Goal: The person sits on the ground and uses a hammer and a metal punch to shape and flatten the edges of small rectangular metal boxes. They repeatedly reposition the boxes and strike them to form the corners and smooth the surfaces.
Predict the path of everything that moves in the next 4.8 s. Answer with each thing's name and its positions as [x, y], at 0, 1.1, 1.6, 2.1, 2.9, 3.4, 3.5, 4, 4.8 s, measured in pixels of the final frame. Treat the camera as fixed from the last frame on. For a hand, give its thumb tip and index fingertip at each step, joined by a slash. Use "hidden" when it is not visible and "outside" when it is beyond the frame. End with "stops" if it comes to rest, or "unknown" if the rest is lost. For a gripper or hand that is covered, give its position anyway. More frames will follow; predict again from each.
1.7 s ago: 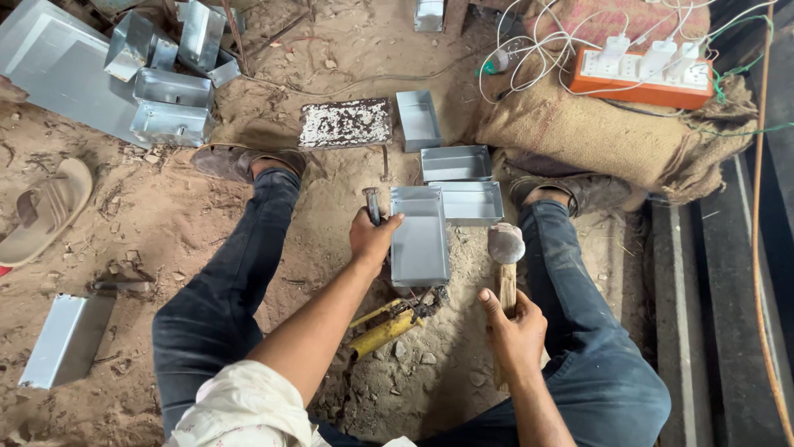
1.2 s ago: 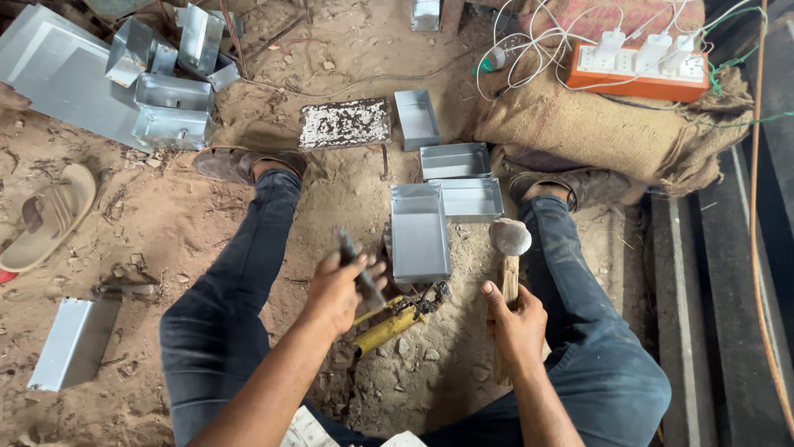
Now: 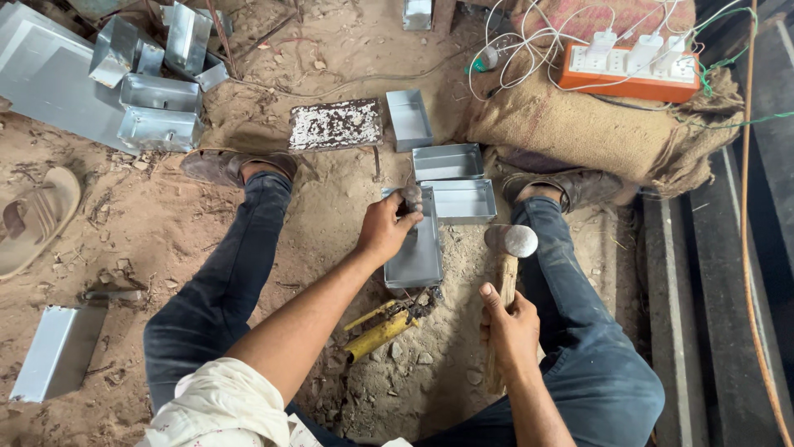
wooden-handled hammer: [507, 277] [498, 278] [495, 279] [496, 279] [493, 280] [491, 281] [491, 280] [491, 279] [485, 274]
right hand: [483, 285]/[487, 303] [478, 287]/[483, 307] [475, 287]/[480, 307] [478, 285]/[481, 307] [474, 287]/[480, 310] [471, 287]/[477, 311] [471, 287]/[478, 311] [473, 289]/[479, 311] [472, 281]/[471, 307]

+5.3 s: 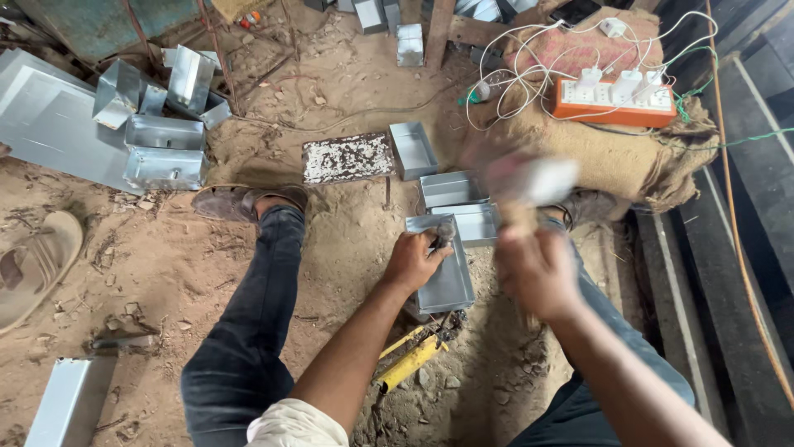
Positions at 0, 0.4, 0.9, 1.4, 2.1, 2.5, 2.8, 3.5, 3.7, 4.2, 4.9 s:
wooden-handled hammer: [520, 217] [515, 191] [528, 289] [552, 215] [463, 235] [508, 236] [532, 225] [536, 183] [550, 169] [475, 201] [545, 195]
dark metal punch: [442, 240] [437, 236] [430, 233] [430, 236] [430, 238] [423, 223] [430, 233] stops
left hand: [450, 251]/[444, 239] [445, 250]/[436, 241] [441, 237]/[436, 223] [442, 247]/[434, 233] [444, 246]/[434, 236] [437, 227]/[433, 216] [440, 243]/[433, 230] stops
right hand: [501, 225]/[498, 252] [519, 218]/[515, 246] [533, 302]/[518, 323] [554, 242]/[537, 264] [469, 250]/[493, 270] [507, 252]/[507, 280] [535, 249]/[527, 273] [541, 215]/[522, 234] [550, 202]/[533, 221] [485, 231]/[499, 262] [552, 224]/[536, 252]

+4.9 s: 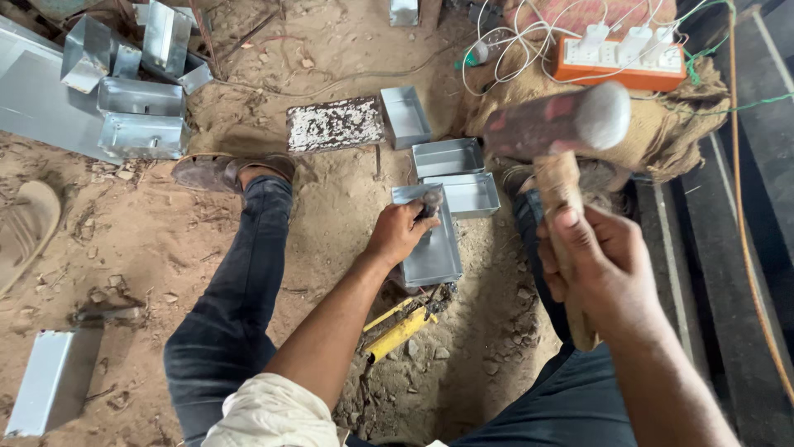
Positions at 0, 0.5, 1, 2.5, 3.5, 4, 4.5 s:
wooden-handled hammer: [558, 176] [597, 156] [654, 102] [657, 239] [577, 287] [715, 339] [467, 232]
dark metal punch: [429, 209] [431, 211] [427, 217] [426, 209] [419, 197] [425, 212] [418, 221]
right hand: [564, 210]/[543, 239] [615, 202]/[561, 226] [661, 167]/[591, 202] [645, 267]/[605, 274] [542, 322]/[546, 318] [532, 225]/[539, 230] [480, 281]/[503, 292]

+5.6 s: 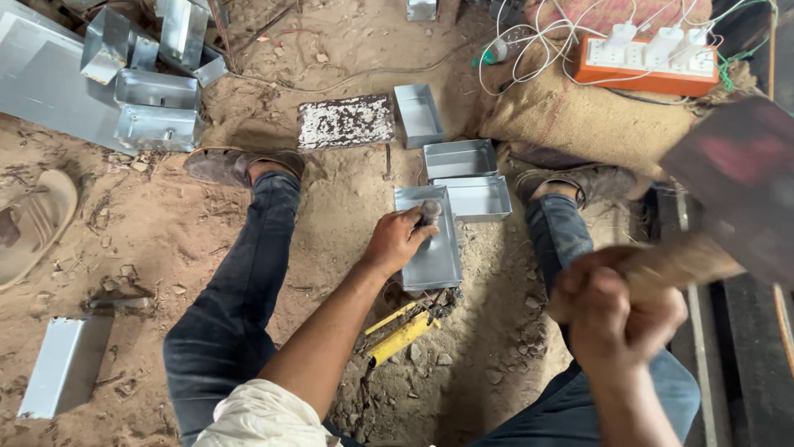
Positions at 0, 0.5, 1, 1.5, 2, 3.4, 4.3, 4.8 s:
wooden-handled hammer: [695, 255] [521, 243] [525, 183] [462, 218] [507, 255] [477, 379] stops
dark metal punch: [428, 217] [426, 210] [428, 219] [426, 218] [394, 214] [333, 289] [340, 307] [340, 308]
rectangular sheet-metal box: [428, 241] [428, 241] [428, 241] [428, 241] [413, 242] [395, 262] [458, 267] [462, 266]
left hand: [436, 230]/[431, 215] [437, 221]/[434, 209] [436, 229]/[431, 214] [435, 231]/[432, 215] [414, 218]/[410, 209] [360, 285]/[343, 285] [362, 304]/[358, 310] [363, 302]/[359, 306]
right hand: [596, 279]/[574, 287] [517, 294]/[530, 321] [501, 237]/[511, 245] [470, 251]/[494, 265] [500, 283]/[506, 305] [469, 288]/[439, 267] [500, 303]/[462, 260] [515, 296]/[459, 274]

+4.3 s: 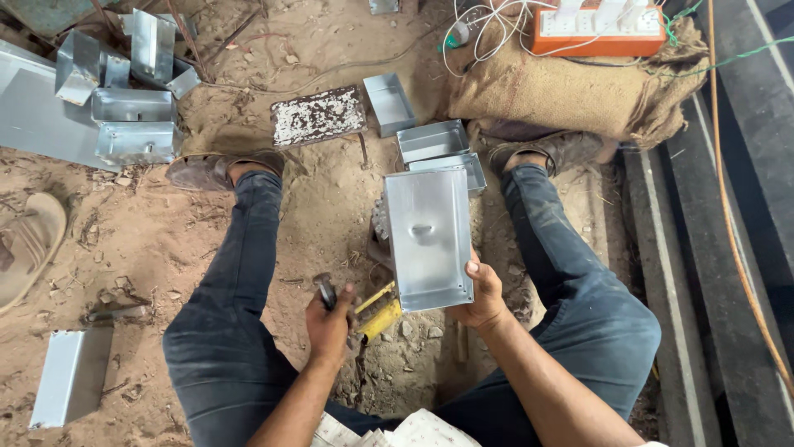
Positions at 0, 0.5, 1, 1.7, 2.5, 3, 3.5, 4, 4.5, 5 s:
dark metal punch: [329, 296] [330, 298] [333, 292] [355, 303] [348, 305] [341, 299] [329, 298] [326, 300] [334, 303] hidden
rectangular sheet-metal box: [428, 238] [431, 236] [404, 237] [382, 264] [375, 271] [404, 248] [421, 247] [419, 249] [420, 251] [391, 290]
left hand: [349, 290]/[346, 297] [350, 289]/[348, 294] [350, 286]/[350, 294] [380, 293]/[376, 289] [370, 295]/[370, 299] [358, 291]/[362, 287] [342, 288]/[341, 289] [339, 288]/[337, 290] [337, 288]/[321, 281] [357, 251]/[364, 239]
right hand: [472, 268]/[437, 236] [484, 259]/[434, 248] [418, 289]/[447, 225] [399, 308]/[415, 266] [392, 337]/[406, 246] [415, 299]/[450, 221] [427, 307]/[465, 217] [429, 308]/[465, 218] [430, 309]/[465, 220] [434, 322]/[410, 265]

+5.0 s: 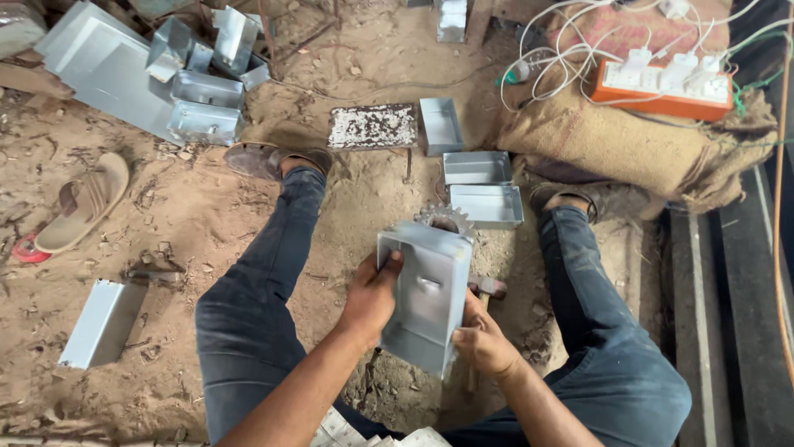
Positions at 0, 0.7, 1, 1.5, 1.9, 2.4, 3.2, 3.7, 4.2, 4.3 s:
rectangular sheet-metal box: [422, 297] [415, 287] [414, 292] [413, 291] [422, 293] [426, 294] [436, 302] [425, 217] stops
left hand: [396, 253]/[403, 244] [442, 304]/[452, 249] [441, 305]/[448, 253] [439, 300]/[469, 261] [435, 315]/[466, 260] [430, 317]/[460, 261] [427, 301]/[452, 262] [443, 211]/[469, 199] [455, 231]/[465, 199] [459, 201]/[455, 193]
right hand: [459, 336]/[442, 277] [440, 319]/[441, 292] [439, 320]/[442, 290] [437, 321]/[437, 295] [446, 324]/[455, 294] [446, 326]/[452, 299] [453, 335]/[466, 283] [479, 300]/[499, 288] [473, 326]/[491, 320] [475, 322]/[494, 320]

